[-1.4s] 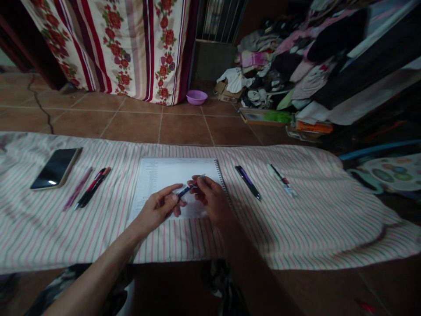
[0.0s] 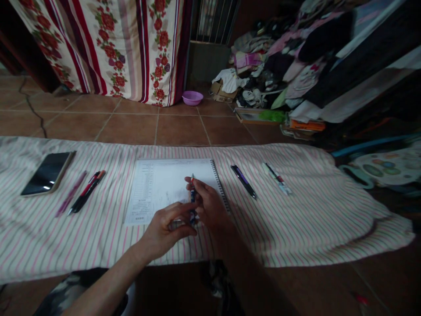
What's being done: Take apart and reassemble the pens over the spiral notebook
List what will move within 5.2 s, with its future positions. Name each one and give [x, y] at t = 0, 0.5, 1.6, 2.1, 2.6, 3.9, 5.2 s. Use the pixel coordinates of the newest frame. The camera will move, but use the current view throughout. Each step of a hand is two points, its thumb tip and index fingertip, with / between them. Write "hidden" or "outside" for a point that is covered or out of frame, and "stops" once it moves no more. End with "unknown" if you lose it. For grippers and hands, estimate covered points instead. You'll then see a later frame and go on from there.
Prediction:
blue pen with red grip: [193, 200] [191, 205] [186, 201] [188, 203] [205, 181] [191, 185] [170, 201]
left hand: [195, 228]/[199, 207] [193, 243]/[197, 210] [189, 232]/[190, 211] [195, 251]/[191, 205] [160, 208]/[165, 196] [172, 201]/[173, 196] [175, 198]/[175, 193]
right hand: [193, 179]/[187, 180] [193, 181]/[193, 181] [179, 199]/[172, 187] [180, 199]/[175, 186] [203, 178]/[199, 179] [187, 186]/[179, 185] [182, 192]/[177, 178]

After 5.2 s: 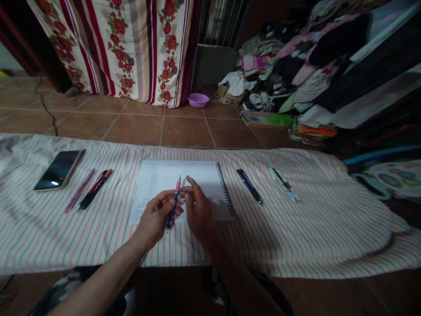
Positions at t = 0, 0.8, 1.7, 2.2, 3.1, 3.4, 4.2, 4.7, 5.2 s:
blue pen with red grip: [174, 203] [181, 201] [183, 201] [181, 201] [178, 203] [178, 204] [175, 204] stops
left hand: [179, 199]/[180, 195] [186, 206]/[184, 204] [183, 206]/[184, 209] [183, 206]/[184, 210] [178, 208]/[179, 215] [178, 209]/[179, 215] [177, 209]/[178, 213] [175, 207]/[176, 208] [174, 207]/[176, 206]
right hand: [187, 194]/[182, 180] [190, 187]/[189, 190] [193, 189]/[189, 189] [194, 188]/[191, 183] [190, 191]/[187, 185] [189, 189]/[187, 188] [201, 183]/[198, 181] [192, 188]/[189, 185] [192, 191]/[190, 188]

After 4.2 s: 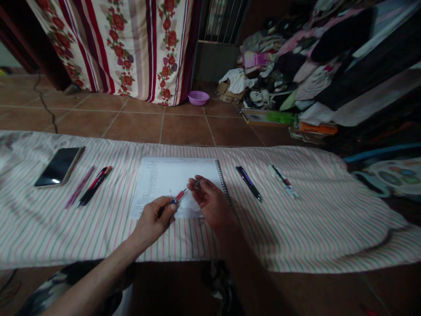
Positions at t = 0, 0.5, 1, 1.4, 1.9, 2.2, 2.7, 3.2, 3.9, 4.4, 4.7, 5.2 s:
blue pen with red grip: [175, 200] [174, 198] [173, 198] [171, 201] [170, 197] [173, 195] [167, 193] [151, 197] [135, 198] [134, 199] [139, 201] [168, 202]
left hand: [177, 205]/[177, 209] [175, 203]/[176, 205] [174, 204]/[176, 203] [174, 206]/[176, 196] [179, 198]/[177, 196] [179, 196]/[178, 195] [175, 194]/[173, 193] [154, 186]/[157, 184] [137, 185]/[142, 182] [138, 187]/[144, 185] [147, 190]/[150, 189] [176, 203]/[175, 204]
right hand: [201, 180]/[198, 178] [192, 185]/[189, 182] [191, 187]/[190, 185] [193, 184]/[192, 181] [193, 186]/[191, 179] [194, 190]/[190, 189] [199, 188]/[196, 187] [190, 190]/[189, 189] [151, 201]/[153, 201] [148, 203]/[147, 205] [161, 189]/[160, 192] [185, 185]/[182, 185]

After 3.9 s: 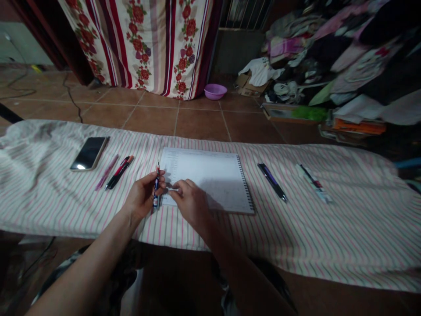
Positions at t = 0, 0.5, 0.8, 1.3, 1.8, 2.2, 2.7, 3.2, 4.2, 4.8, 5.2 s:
blue pen with red grip: [157, 187] [156, 188] [161, 190] [190, 194] [192, 193] [190, 194] [191, 191] [195, 190] [197, 188] [200, 189] [203, 193]
left hand: [158, 175]/[163, 173] [160, 177]/[165, 176] [169, 180]/[172, 180] [198, 195]/[196, 196] [200, 195]/[197, 196] [199, 195]/[197, 196] [201, 195]/[197, 194] [205, 195]/[201, 193] [206, 192]/[205, 191] [209, 193]/[205, 193] [213, 196]/[208, 195]
right hand: [171, 191]/[173, 192] [168, 193]/[167, 195] [181, 181]/[180, 184] [207, 178]/[202, 178] [209, 181]/[204, 180] [205, 182]/[201, 182] [202, 184]/[199, 185] [204, 183]/[201, 181] [222, 177]/[220, 173] [232, 174]/[226, 171] [227, 178]/[224, 175]

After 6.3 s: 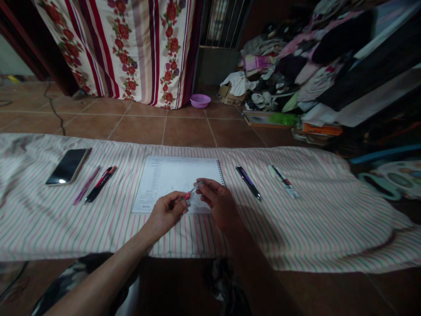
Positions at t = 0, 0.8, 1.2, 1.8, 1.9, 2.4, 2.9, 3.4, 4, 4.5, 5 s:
right hand: [199, 185]/[198, 181] [200, 184]/[198, 181] [200, 184]/[199, 181] [201, 184]/[198, 181] [201, 184]/[198, 181] [202, 184]/[199, 181] [199, 186]/[197, 182] [195, 189]/[194, 184] [194, 192]/[194, 193] [196, 197]/[198, 205] [209, 191]/[197, 191]

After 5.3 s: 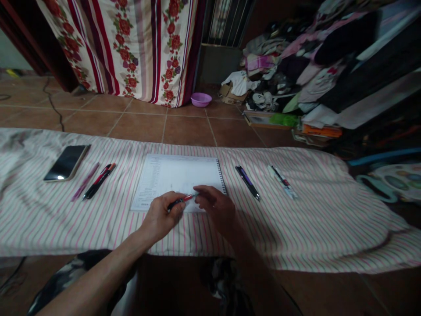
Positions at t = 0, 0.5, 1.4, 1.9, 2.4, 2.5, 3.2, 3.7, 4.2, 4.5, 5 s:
left hand: [184, 203]/[188, 199] [186, 208]/[192, 206] [186, 207]/[189, 207] [187, 208]/[190, 206] [188, 208]/[192, 206] [188, 207]/[192, 205] [195, 206]/[193, 204] [196, 204]/[193, 203] [197, 204]/[195, 201] [197, 204]/[196, 200] [184, 190]/[190, 188]
right hand: [198, 197]/[194, 190] [195, 203]/[196, 209] [199, 202]/[195, 201] [198, 201]/[195, 197] [197, 199]/[196, 202] [197, 198]/[195, 196] [199, 197]/[194, 191] [197, 195]/[193, 193] [197, 194]/[193, 191] [198, 192]/[193, 190] [188, 205]/[179, 192]

